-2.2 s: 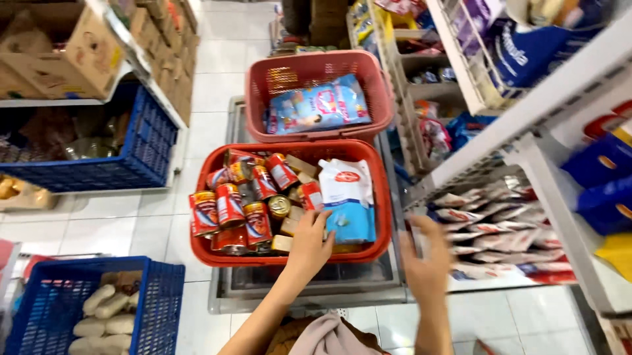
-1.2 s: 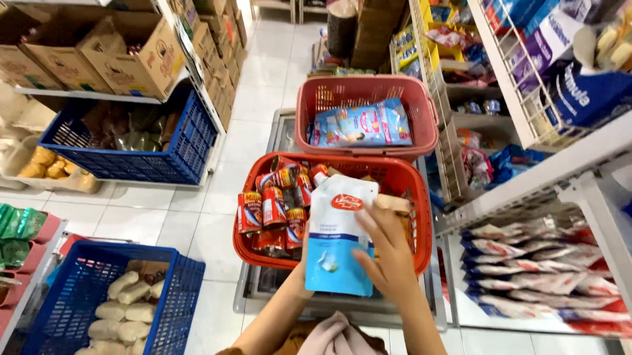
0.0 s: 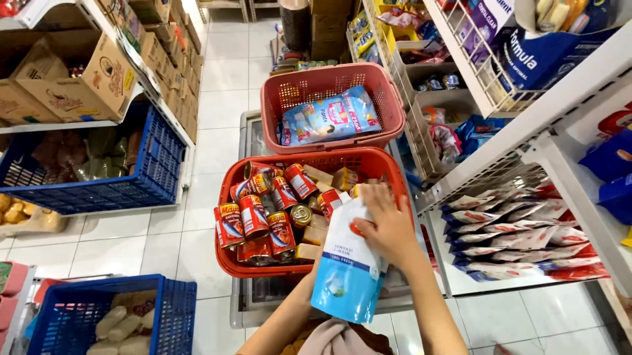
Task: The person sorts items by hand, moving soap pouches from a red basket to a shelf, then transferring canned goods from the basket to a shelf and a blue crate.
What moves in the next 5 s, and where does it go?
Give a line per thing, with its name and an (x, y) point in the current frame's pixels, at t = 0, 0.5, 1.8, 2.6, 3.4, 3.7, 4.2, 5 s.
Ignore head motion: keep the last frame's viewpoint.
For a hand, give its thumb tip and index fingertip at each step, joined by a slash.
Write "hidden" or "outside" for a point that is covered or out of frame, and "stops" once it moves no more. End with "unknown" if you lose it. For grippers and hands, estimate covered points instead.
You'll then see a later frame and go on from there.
blue and white Lifebuoy soap pouch: (352, 261) (362, 248) outside outside hidden hidden hidden hidden
small red sardine can: (280, 233) (280, 233) (280, 233) (280, 233) (280, 233) (279, 235) (251, 272) outside
left hand: (326, 228)/(361, 222) (338, 221)/(383, 225) outside outside (339, 253)/(336, 239) (267, 262)/(257, 243) (234, 286)/(254, 259) outside/(127, 354)
right hand: (353, 221)/(362, 185) (365, 298)/(352, 263) outside outside (367, 250)/(364, 244) (279, 252)/(289, 217) (259, 293)/(247, 259) outside

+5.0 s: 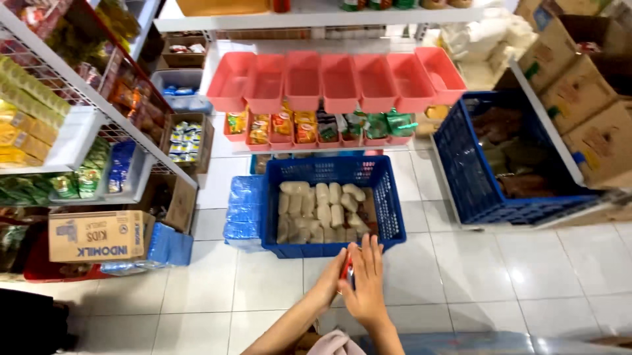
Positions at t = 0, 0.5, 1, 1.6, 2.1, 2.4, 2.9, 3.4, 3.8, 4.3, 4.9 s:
small red sardine can: (348, 268) (319, 183) (317, 6) (297, 5) outside outside stops
left hand: (340, 250)/(359, 252) (320, 187)/(317, 180) (318, 32)/(308, 1) (294, 34)/(285, 6) (293, 36)/(292, 23) (293, 42)/(295, 25) (354, 179)/(359, 165) (418, 250)/(433, 247) outside outside (507, 307)/(519, 312)
right hand: (340, 278)/(356, 244) (324, 200)/(335, 175) (317, 38)/(329, 1) (299, 30)/(305, 5) (289, 6)/outside (306, 19)/outside (383, 173)/(395, 157) (479, 307)/(507, 309) outside outside (504, 297)/(538, 282)

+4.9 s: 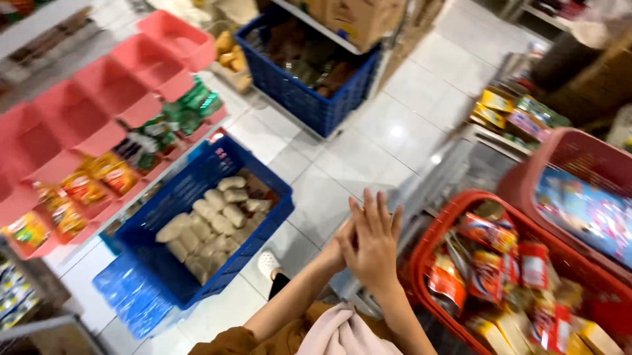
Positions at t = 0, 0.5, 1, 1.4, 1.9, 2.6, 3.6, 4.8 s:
small red sardine can: hidden hidden (155, 170) (3, 119) outside outside stops
small red sardine can: (486, 276) (486, 276) (486, 276) (486, 276) (486, 276) (486, 276) (486, 276) (467, 266)
left hand: (361, 221)/(374, 213) (251, 189)/(266, 176) (170, 168)/(156, 162) (60, 136)/(0, 117) outside (0, 117)/outside (285, 200)/(293, 191) (444, 240)/(466, 254)
right hand: (340, 232)/(350, 200) (250, 206)/(231, 178) (188, 184)/(178, 159) (64, 143)/(27, 99) outside (19, 99)/outside (359, 209)/(367, 197) (478, 279)/(482, 274)

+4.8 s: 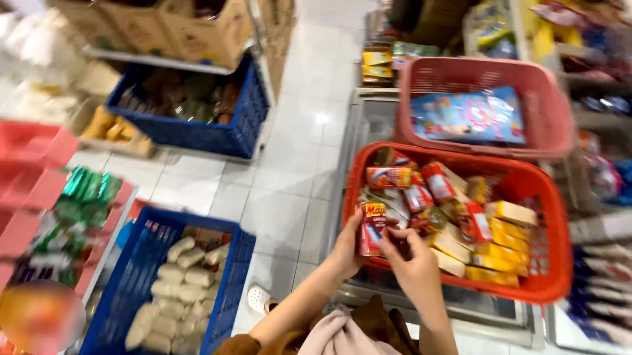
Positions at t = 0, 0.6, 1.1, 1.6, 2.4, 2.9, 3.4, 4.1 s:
small red sardine can: (372, 229) (246, 243) (131, 283) outside outside outside outside outside
left hand: (358, 211)/(383, 213) (241, 234)/(255, 213) (145, 274)/(156, 264) (33, 287)/(4, 292) outside outside outside (46, 324)/(26, 316)
right hand: (391, 234)/(396, 226) (234, 244)/(226, 207) (162, 271)/(150, 255) (49, 291)/(13, 270) outside outside outside (46, 273)/(13, 253)

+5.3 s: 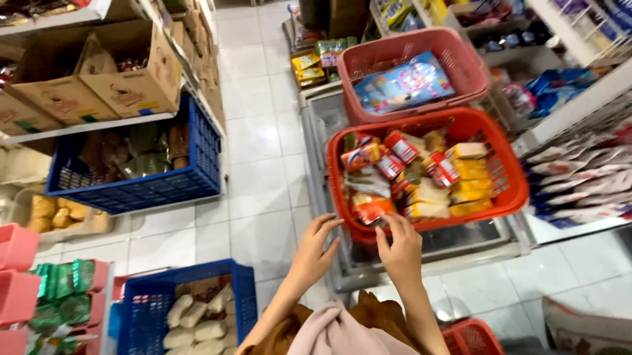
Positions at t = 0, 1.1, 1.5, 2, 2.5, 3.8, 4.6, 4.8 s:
small red sardine can: (440, 170) (449, 164) (431, 174) (353, 204) (237, 277) outside outside outside
left hand: (335, 241)/(339, 223) (392, 206)/(390, 187) (401, 202)/(399, 183) (349, 203)/(359, 193) (225, 255)/(251, 240) outside outside outside
right hand: (376, 232)/(382, 217) (412, 186)/(424, 165) (426, 179)/(439, 158) (370, 216)/(370, 186) (241, 269)/(230, 222) outside outside outside

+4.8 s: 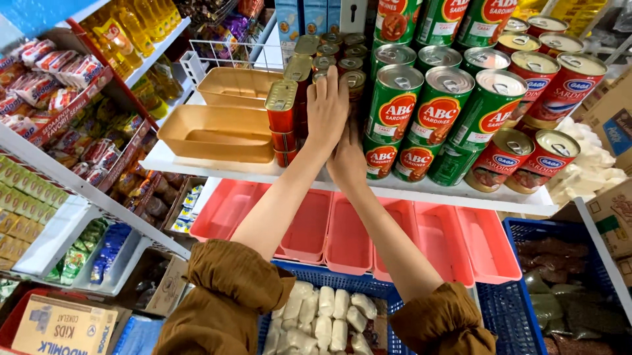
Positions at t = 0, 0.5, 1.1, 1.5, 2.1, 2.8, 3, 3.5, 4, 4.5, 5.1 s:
small red sardine can: outside outside outside outside outside outside outside outside outside (357, 224) (326, 114)
left hand: (339, 97)/(343, 74) (337, 113)/(341, 74) (369, 287)/(371, 260) (440, 354)/(454, 329) outside outside outside outside outside (359, 225)/(349, 204) (334, 125)/(316, 97)
right hand: (325, 143)/(347, 114) (325, 155)/(339, 123) (410, 288)/(419, 267) outside outside outside outside outside outside (372, 259)/(380, 232) (333, 132)/(343, 102)

